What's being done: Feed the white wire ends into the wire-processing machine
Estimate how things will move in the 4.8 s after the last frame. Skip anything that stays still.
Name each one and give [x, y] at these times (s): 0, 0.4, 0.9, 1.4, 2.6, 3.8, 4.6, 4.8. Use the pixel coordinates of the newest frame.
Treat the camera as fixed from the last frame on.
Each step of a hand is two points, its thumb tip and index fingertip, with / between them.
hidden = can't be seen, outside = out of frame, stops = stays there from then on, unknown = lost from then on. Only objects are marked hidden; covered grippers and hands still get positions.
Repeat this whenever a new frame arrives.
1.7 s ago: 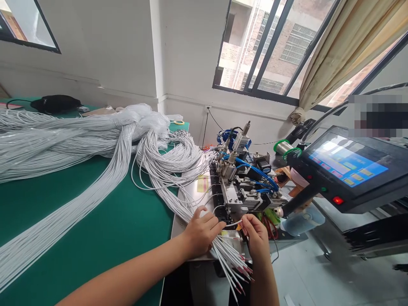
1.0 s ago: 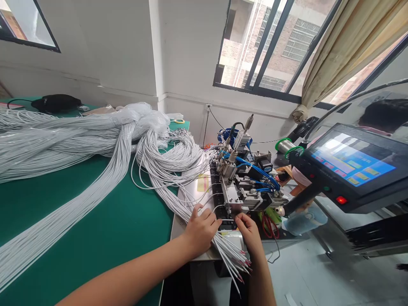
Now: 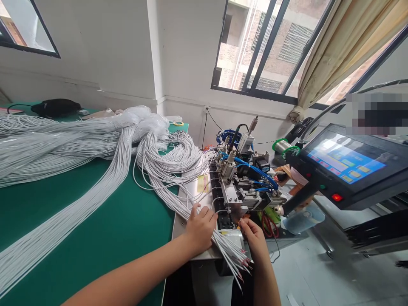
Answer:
single white wire: hidden hidden [230, 237] [231, 231] [232, 229] [230, 220] stops
left hand: [212, 229]/[217, 219] [214, 230]/[223, 227] [220, 231]/[224, 232] [219, 230]/[224, 230] [215, 231]/[224, 229] [215, 223]/[225, 220] [213, 227]/[225, 220] [215, 227]/[229, 220]
right hand: [241, 221]/[241, 229] [241, 226]/[239, 229] [235, 244]/[231, 242] [237, 231]/[234, 233] [237, 229]/[237, 232] [237, 218]/[237, 225] stops

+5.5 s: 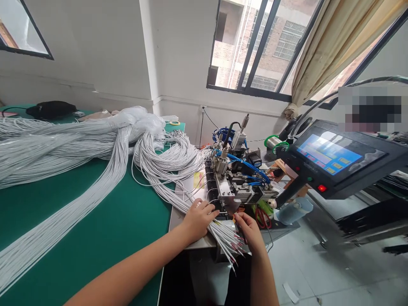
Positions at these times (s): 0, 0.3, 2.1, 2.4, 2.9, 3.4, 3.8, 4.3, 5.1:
single white wire: hidden hidden hidden hidden hidden hidden [225, 224] [227, 219] [224, 212]
left hand: [206, 220]/[218, 212] [205, 221]/[218, 212] [212, 221]/[221, 211] [208, 219]/[220, 213] [204, 218]/[219, 214] [207, 215]/[218, 213] [208, 217]/[224, 215] [217, 220]/[220, 219] [209, 218]/[220, 212]
right hand: [236, 215]/[235, 222] [244, 225]/[241, 230] [229, 211]/[229, 213] [229, 210]/[231, 216] [230, 208]/[228, 219] [239, 222]/[237, 230] [233, 230]/[229, 225] [239, 217]/[234, 217] [231, 210]/[230, 216]

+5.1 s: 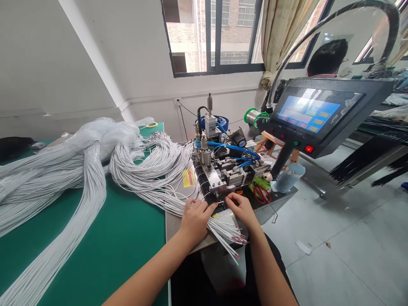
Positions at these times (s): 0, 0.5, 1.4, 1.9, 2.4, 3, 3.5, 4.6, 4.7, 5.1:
single white wire: hidden hidden [225, 225] [224, 212] [221, 206] stops
right hand: [226, 199]/[227, 205] [224, 199]/[228, 206] [234, 226]/[235, 228] [233, 206]/[233, 211] [224, 197]/[224, 203] [227, 199]/[225, 201] stops

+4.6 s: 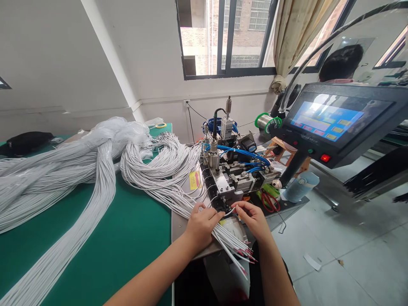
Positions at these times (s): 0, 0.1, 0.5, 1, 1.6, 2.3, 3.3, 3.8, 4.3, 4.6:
single white wire: hidden hidden hidden hidden hidden hidden hidden [234, 217] [229, 215] [230, 209]
left hand: [215, 220]/[225, 214] [215, 220]/[224, 214] [216, 221]/[224, 214] [215, 222]/[225, 213] [212, 221]/[224, 209] [213, 219]/[223, 210] [214, 217]/[225, 211] [220, 222]/[227, 216] [215, 217]/[216, 222] [212, 221]/[223, 212]
right hand: [236, 208]/[232, 208] [236, 208]/[232, 208] [235, 207]/[231, 208] [234, 207]/[231, 208] [234, 204]/[234, 210] [232, 205]/[236, 212] [245, 221]/[242, 219] [246, 213]/[243, 211] [242, 208]/[237, 207] [235, 208]/[236, 209]

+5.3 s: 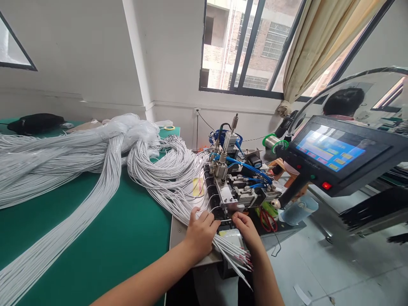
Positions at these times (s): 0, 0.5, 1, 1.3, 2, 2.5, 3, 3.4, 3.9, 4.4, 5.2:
single white wire: hidden hidden hidden hidden hidden hidden hidden hidden hidden [233, 244] [228, 224]
right hand: [233, 216]/[237, 224] [234, 217]/[236, 227] [239, 220]/[241, 230] [239, 221]/[241, 231] [238, 222]/[240, 231] [236, 223]/[238, 232] [238, 222]/[239, 231] [240, 221]/[240, 229] [244, 228]/[242, 234] [236, 248]/[229, 244] [238, 220]/[232, 220]

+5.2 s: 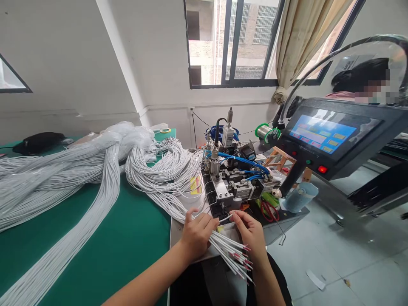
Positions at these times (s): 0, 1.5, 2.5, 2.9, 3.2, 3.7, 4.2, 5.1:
left hand: [215, 223]/[216, 225] [216, 222]/[228, 214] [212, 221]/[219, 213] [220, 227]/[223, 220] [213, 220]/[219, 219] [213, 224]/[223, 215] [215, 224]/[228, 214] [212, 224]/[219, 214]
right hand: [233, 214]/[230, 215] [230, 210]/[235, 219] [241, 228]/[242, 232] [236, 215]/[235, 216] [234, 213]/[233, 215] [231, 212]/[233, 217] [230, 209]/[234, 218] [242, 234]/[245, 240]

